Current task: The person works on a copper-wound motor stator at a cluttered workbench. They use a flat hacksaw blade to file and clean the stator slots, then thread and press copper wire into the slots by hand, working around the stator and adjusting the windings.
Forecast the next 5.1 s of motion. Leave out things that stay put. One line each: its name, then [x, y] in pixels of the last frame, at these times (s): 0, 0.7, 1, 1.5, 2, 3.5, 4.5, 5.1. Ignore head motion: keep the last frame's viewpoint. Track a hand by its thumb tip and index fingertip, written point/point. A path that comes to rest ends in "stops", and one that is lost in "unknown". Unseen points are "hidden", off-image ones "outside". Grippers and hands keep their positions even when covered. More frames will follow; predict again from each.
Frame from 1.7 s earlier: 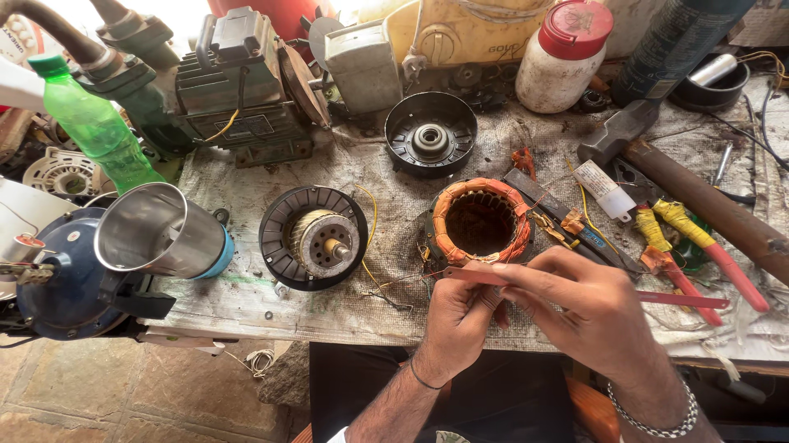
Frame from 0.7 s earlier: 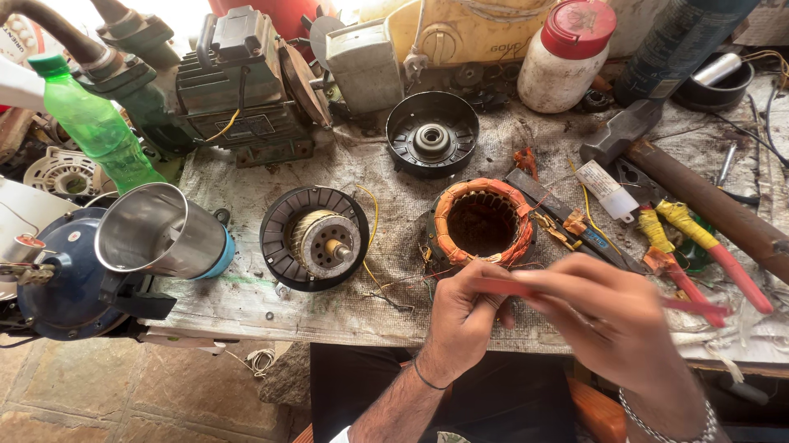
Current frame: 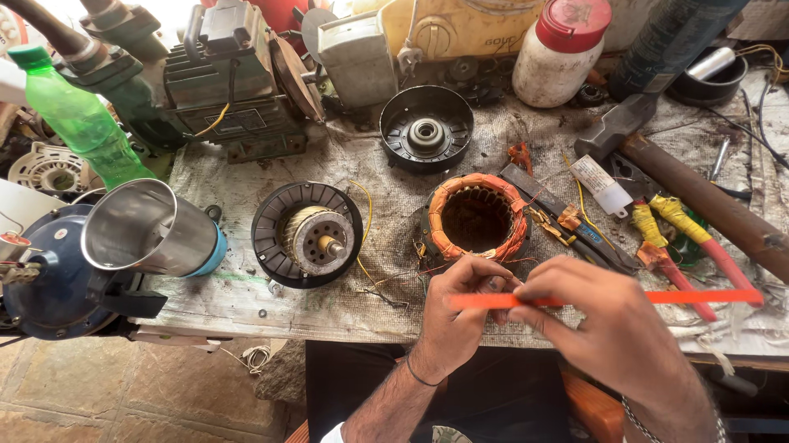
red-orange hacksaw blade: [604, 299] [598, 289] [605, 297] [597, 294] [613, 294] [594, 285] [624, 299] [596, 275]
thin copper wire ends: [508, 274] [509, 267] [509, 273] hidden hidden [509, 282] [512, 292] [513, 292]
right hand: [517, 319]/[524, 295] [525, 297]/[524, 270] [549, 310]/[545, 278] [515, 304]/[513, 271] [532, 295]/[534, 263] [514, 295]/[514, 262] [535, 318]/[533, 296] [521, 295]/[505, 282]

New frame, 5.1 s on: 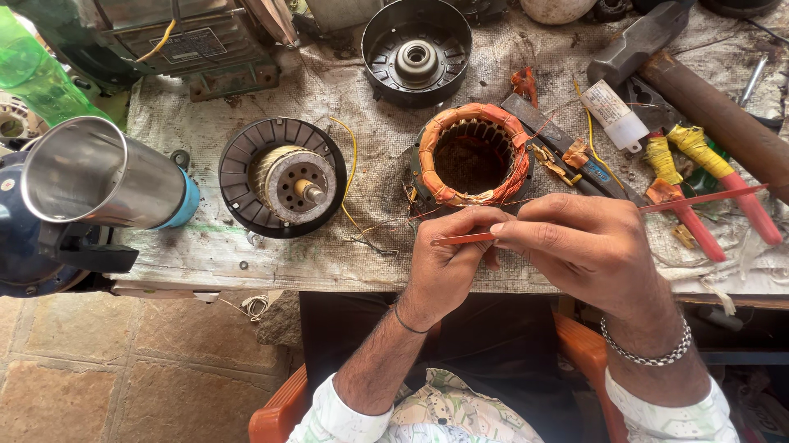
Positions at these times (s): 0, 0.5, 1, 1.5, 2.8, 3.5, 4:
red-orange hacksaw blade: [599, 215] [638, 239] [600, 214] [627, 226] [599, 219] [614, 231] [607, 231]
left hand: [493, 232]/[511, 223] [491, 228]/[508, 225] [492, 235]/[515, 222] [510, 244]/[522, 232] [494, 229]/[511, 221] [503, 240]/[511, 228] [491, 239]/[513, 226]
right hand: [518, 239]/[502, 226] [535, 272]/[538, 243] [522, 240]/[502, 226] [525, 268]/[519, 246] [508, 244]/[507, 220] [517, 261]/[514, 237] [512, 257]/[511, 233]

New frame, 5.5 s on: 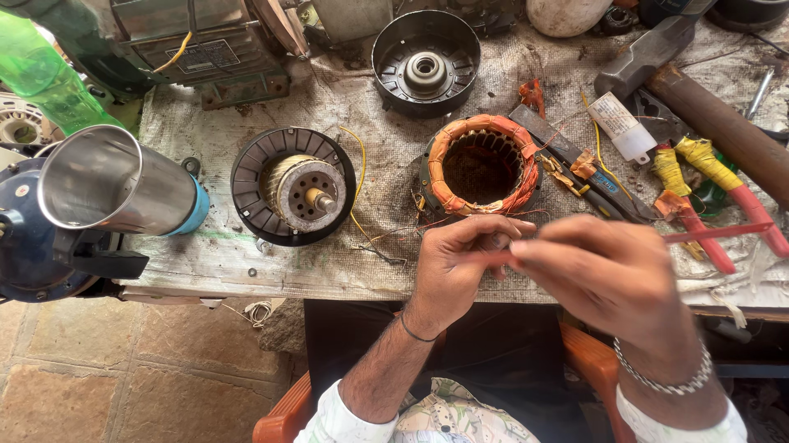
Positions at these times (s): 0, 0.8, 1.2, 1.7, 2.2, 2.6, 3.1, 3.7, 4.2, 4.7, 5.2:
red-orange hacksaw blade: [619, 244] [690, 225] [721, 196] [720, 202] [716, 218] [698, 186] [695, 203] stops
thin copper wire ends: [508, 241] [522, 252] [506, 229] [510, 242] [510, 242] [510, 242] [531, 214] [544, 219] [545, 211] [542, 215] [538, 214]
left hand: [509, 248]/[518, 237] [510, 241]/[524, 237] [507, 255]/[523, 260] [429, 245]/[431, 207] [480, 234]/[460, 195] [521, 218]/[519, 185] [525, 186]/[531, 181] [535, 208]/[537, 203] [533, 204]/[539, 193] [529, 208]/[535, 197] [524, 210]/[532, 194]
right hand: [521, 269]/[521, 245] [589, 210]/[621, 181] [652, 165]/[685, 140] [657, 151]/[682, 136] [636, 159]/[648, 130] [634, 150]/[623, 122] [546, 203]/[556, 182] [553, 199]/[558, 192] [552, 194]/[568, 183] [547, 200]/[553, 194] [557, 195]/[548, 200]

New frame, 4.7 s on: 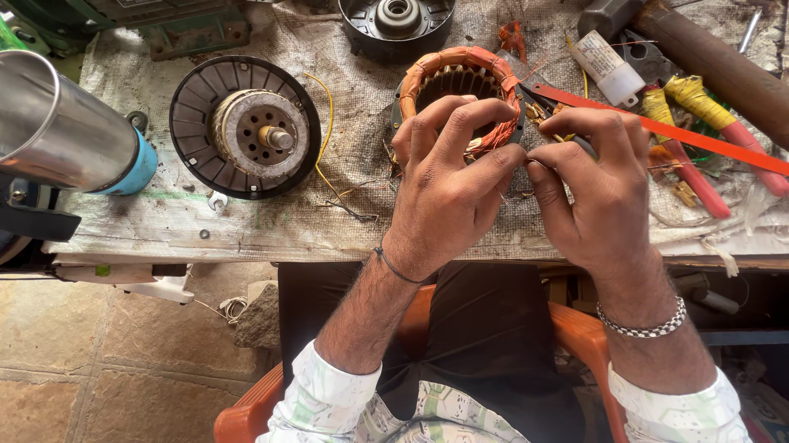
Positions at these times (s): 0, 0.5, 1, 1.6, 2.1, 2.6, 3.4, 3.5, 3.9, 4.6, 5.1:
left hand: [512, 170]/[518, 156] [507, 172]/[515, 153] [498, 175]/[509, 157] [500, 180]/[511, 162] [503, 177]/[512, 164] [501, 175]/[508, 159] [505, 177]/[509, 162] [502, 178]/[509, 162] [505, 178]/[510, 162] stops
right hand: [531, 160]/[537, 153] [541, 155]/[532, 158] [520, 166]/[525, 149] [534, 154]/[548, 131] [522, 172]/[531, 159] [528, 171]/[529, 158] [536, 154]/[545, 138] [525, 169]/[531, 160] [526, 171]/[530, 159] [521, 171]/[531, 158] [535, 164]/[532, 167]

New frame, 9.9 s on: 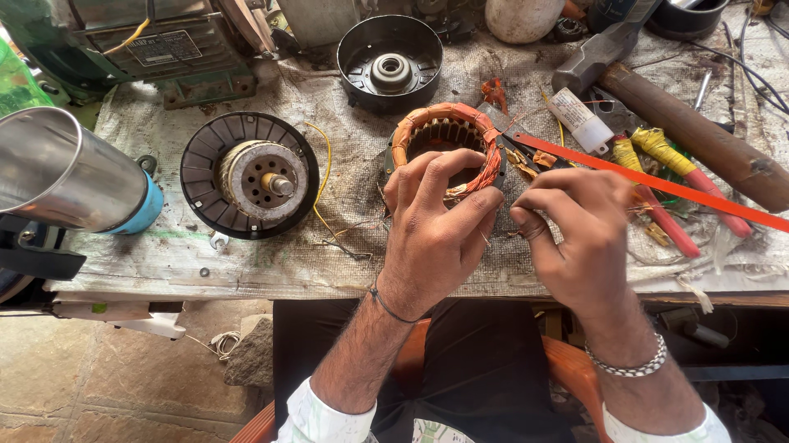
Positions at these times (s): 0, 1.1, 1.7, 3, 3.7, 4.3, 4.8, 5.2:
right hand: [511, 209]/[522, 203] [519, 204]/[526, 204] [530, 201]/[530, 196] [525, 208]/[523, 202] [514, 198]/[535, 206] [520, 212]/[524, 208] stops

